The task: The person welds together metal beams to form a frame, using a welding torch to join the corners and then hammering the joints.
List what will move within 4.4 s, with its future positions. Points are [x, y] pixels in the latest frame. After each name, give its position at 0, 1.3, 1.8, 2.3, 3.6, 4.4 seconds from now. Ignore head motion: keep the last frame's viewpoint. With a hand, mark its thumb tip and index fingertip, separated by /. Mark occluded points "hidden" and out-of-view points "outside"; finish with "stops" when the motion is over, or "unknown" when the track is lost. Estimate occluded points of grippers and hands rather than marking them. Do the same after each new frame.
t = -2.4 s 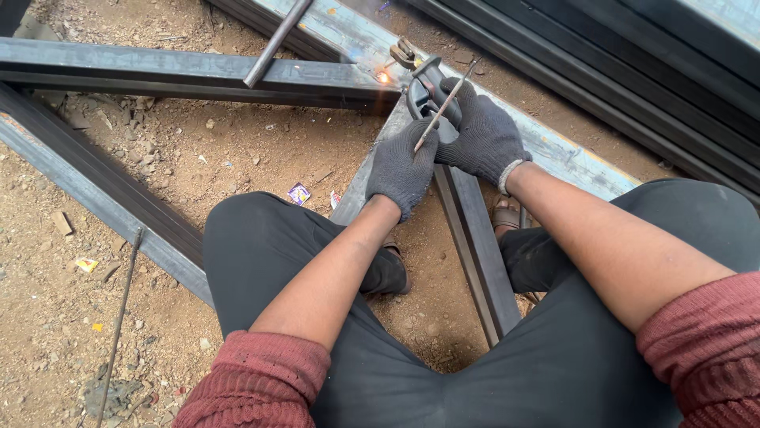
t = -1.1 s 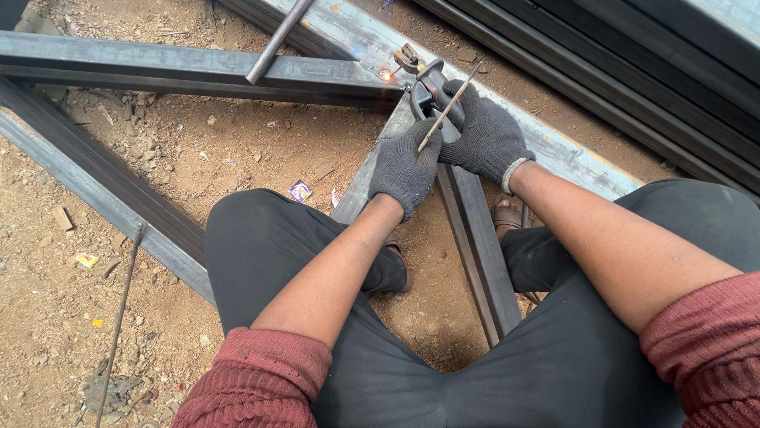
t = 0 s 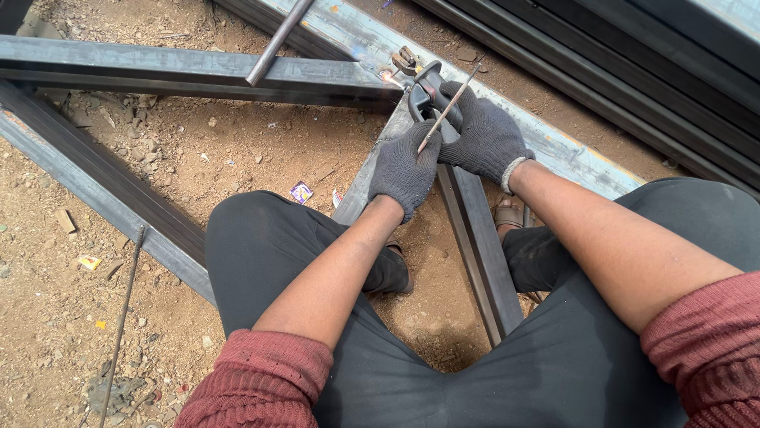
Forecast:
right hand: [425, 151]/[449, 88] [415, 138]/[453, 66] [421, 151]/[457, 96] [421, 140]/[458, 82] [422, 148]/[461, 82] [425, 144]/[457, 90]

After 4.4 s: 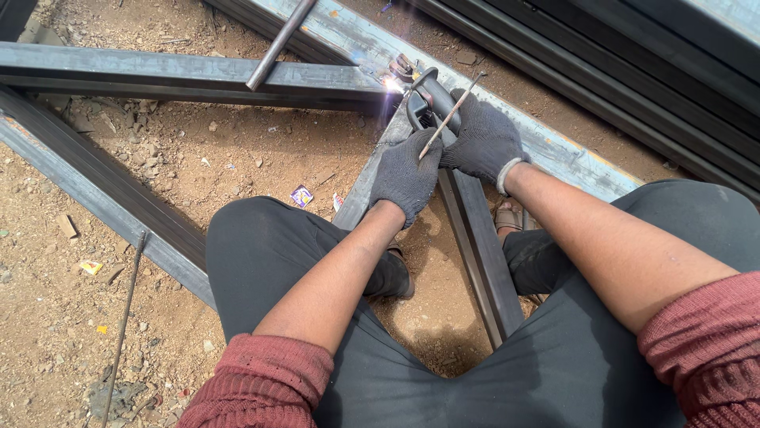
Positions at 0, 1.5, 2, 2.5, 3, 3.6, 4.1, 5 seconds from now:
welding electrode holder: [430, 90] [430, 92] [432, 94] [437, 90] [453, 108] [443, 105] [470, 123] [431, 102]
thin spare welding rod: [450, 115] [452, 119] [452, 119] [443, 116] [465, 124] [450, 118] [448, 125] [454, 121]
right hand: [423, 151]/[455, 97] [422, 156]/[458, 95] [423, 157]/[460, 100] [428, 159]/[449, 101] [446, 95]/[436, 125] [424, 129]/[442, 126] [455, 99]/[453, 133] [418, 154]/[460, 125]

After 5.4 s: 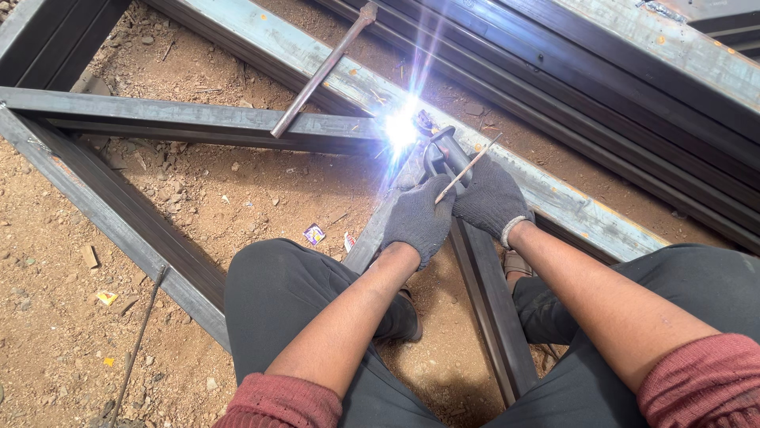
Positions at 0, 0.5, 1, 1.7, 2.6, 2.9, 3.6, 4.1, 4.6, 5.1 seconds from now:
right hand: [432, 199]/[462, 155] [435, 195]/[472, 167] [433, 197]/[474, 170] [438, 183]/[473, 167] [434, 196]/[473, 166] [433, 196]/[474, 166] [434, 196]/[474, 166] [435, 196]/[472, 164] [437, 190]/[472, 159] [437, 195]/[473, 166]

